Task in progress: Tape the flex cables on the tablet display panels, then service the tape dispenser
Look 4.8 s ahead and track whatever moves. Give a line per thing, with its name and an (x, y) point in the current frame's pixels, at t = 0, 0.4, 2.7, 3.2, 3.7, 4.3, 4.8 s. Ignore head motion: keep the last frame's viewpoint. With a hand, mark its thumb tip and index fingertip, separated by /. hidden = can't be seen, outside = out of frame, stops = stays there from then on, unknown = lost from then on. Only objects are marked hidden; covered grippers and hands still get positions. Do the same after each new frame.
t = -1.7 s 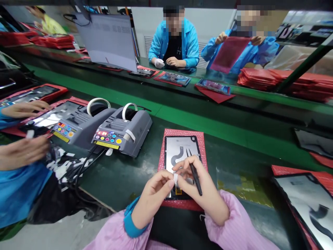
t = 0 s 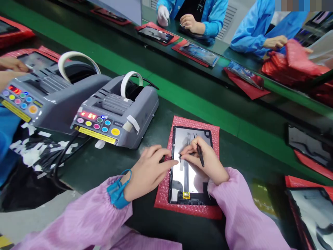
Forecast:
black tweezers: (200, 153) (198, 150) (266, 122) (283, 168) (279, 140) (230, 164) (224, 166)
tablet display panel: hidden hidden (281, 121) (246, 107) (234, 137) (206, 158) (197, 157)
red bubble-wrap bag: hidden hidden (301, 140) (237, 144) (217, 163) (204, 167) (199, 158)
small white tape piece: (182, 163) (181, 156) hidden hidden hidden hidden hidden
right hand: (180, 157)/(195, 152) (180, 153)/(194, 150) (267, 121)/(266, 119) (251, 142)/(277, 156) (261, 135)/(264, 138) (220, 157)/(227, 162) (217, 158)/(221, 163)

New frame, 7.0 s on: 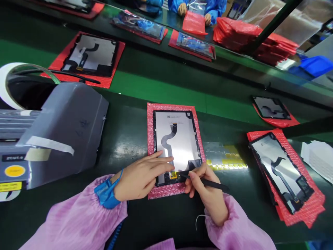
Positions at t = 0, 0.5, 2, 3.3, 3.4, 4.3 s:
black tweezers: (205, 182) (217, 182) (190, 191) (205, 184) (204, 184) (205, 189)
small yellow tape piece: (173, 175) (197, 154) (173, 175) (174, 175) (174, 174) (173, 177)
left hand: (151, 176)/(174, 170) (167, 182)/(175, 168) (162, 180)/(170, 185) (161, 176)/(169, 177) (160, 176)/(170, 178) (161, 181)/(174, 181)
right hand: (189, 173)/(195, 182) (203, 183)/(198, 180) (175, 198)/(182, 201) (187, 178)/(196, 182) (187, 179)/(195, 183) (185, 180)/(193, 185)

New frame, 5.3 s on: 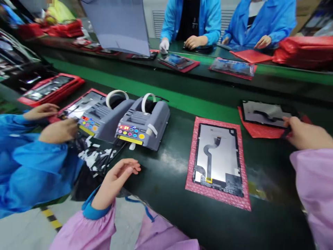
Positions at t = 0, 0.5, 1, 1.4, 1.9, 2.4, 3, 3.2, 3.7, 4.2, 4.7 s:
black tweezers: hidden hidden hidden outside (289, 240) (291, 233) (225, 144) (221, 141) (226, 134) (265, 199) (298, 225)
tablet display panel: (218, 159) (218, 159) (218, 159) (218, 159) (218, 159) (218, 159) (218, 159) (218, 159) (218, 159) (219, 145) (209, 92)
red bubble-wrap bag: (218, 162) (218, 162) (218, 162) (218, 162) (218, 162) (218, 162) (218, 162) (218, 162) (218, 162) (218, 146) (208, 94)
tablet display panel: (267, 114) (259, 109) outside outside outside stops
red bubble-wrap bag: (265, 126) (258, 120) outside outside outside stops
small white tape piece: (132, 147) (128, 147) (194, 175) (249, 207) (246, 224) (243, 222) (207, 151) (204, 147) hidden hidden hidden
left hand: (136, 166)/(136, 165) (137, 148)/(131, 151) (200, 180)/(196, 186) (256, 213)/(238, 214) (251, 234)/(241, 234) (233, 221)/(239, 226) (191, 159)/(201, 160) (194, 154)/(203, 156) (197, 161)/(205, 158) (203, 169)/(218, 164) (233, 101)/(221, 89)
right hand: (281, 131)/(282, 127) (284, 120)/(291, 118) unknown

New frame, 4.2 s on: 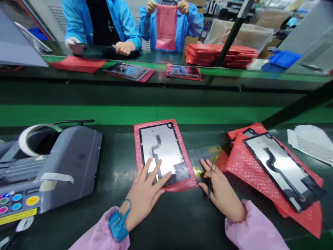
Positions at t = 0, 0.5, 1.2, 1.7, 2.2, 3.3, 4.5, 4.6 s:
black tweezers: (210, 182) (231, 189) (308, 218) outside hidden (233, 154) (200, 209) (199, 209)
tablet display panel: (162, 154) (124, 106) (96, 106) stops
red bubble-wrap bag: (162, 156) (126, 108) (103, 108) stops
tablet display panel: (283, 170) (283, 170) (285, 168) (276, 170) hidden (167, 175) stops
red bubble-wrap bag: (273, 181) (273, 181) (273, 181) (260, 180) (222, 189) (166, 177) stops
small yellow tape piece: hidden hidden hidden hidden hidden (215, 150) (172, 206) (173, 206)
left hand: (159, 184)/(170, 171) (164, 106)/(151, 97) (285, 207)/(266, 194) (288, 196)/(251, 168) (212, 183)/(211, 164) (155, 205)/(156, 182) (165, 228)/(170, 206) (165, 228)/(170, 206)
right hand: (200, 180)/(203, 181) (224, 184)/(222, 177) (295, 199)/(297, 211) (298, 188)/(316, 194) unknown

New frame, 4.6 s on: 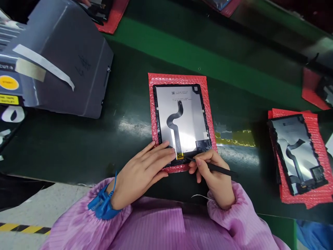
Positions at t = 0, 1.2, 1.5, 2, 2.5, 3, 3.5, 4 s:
black tweezers: (212, 167) (224, 172) (195, 170) (198, 176) (209, 173) (214, 179) (223, 174) (235, 141)
small white tape piece: (13, 114) (13, 114) (13, 114) outside (170, 170) (178, 177) (186, 178) (186, 152)
left hand: (168, 171)/(179, 156) (162, 170)/(179, 171) (120, 162)/(129, 153) (5, 126)/(16, 128) (170, 177)/(169, 178) (178, 187)/(182, 190) (180, 182)/(187, 186) (158, 155)/(168, 148)
right hand: (195, 159)/(196, 166) (204, 161)/(202, 159) (184, 178)/(179, 175) (187, 178)/(182, 179) (176, 178)/(198, 174) (183, 172)/(204, 176) (188, 191)/(212, 175) (189, 146)/(216, 139)

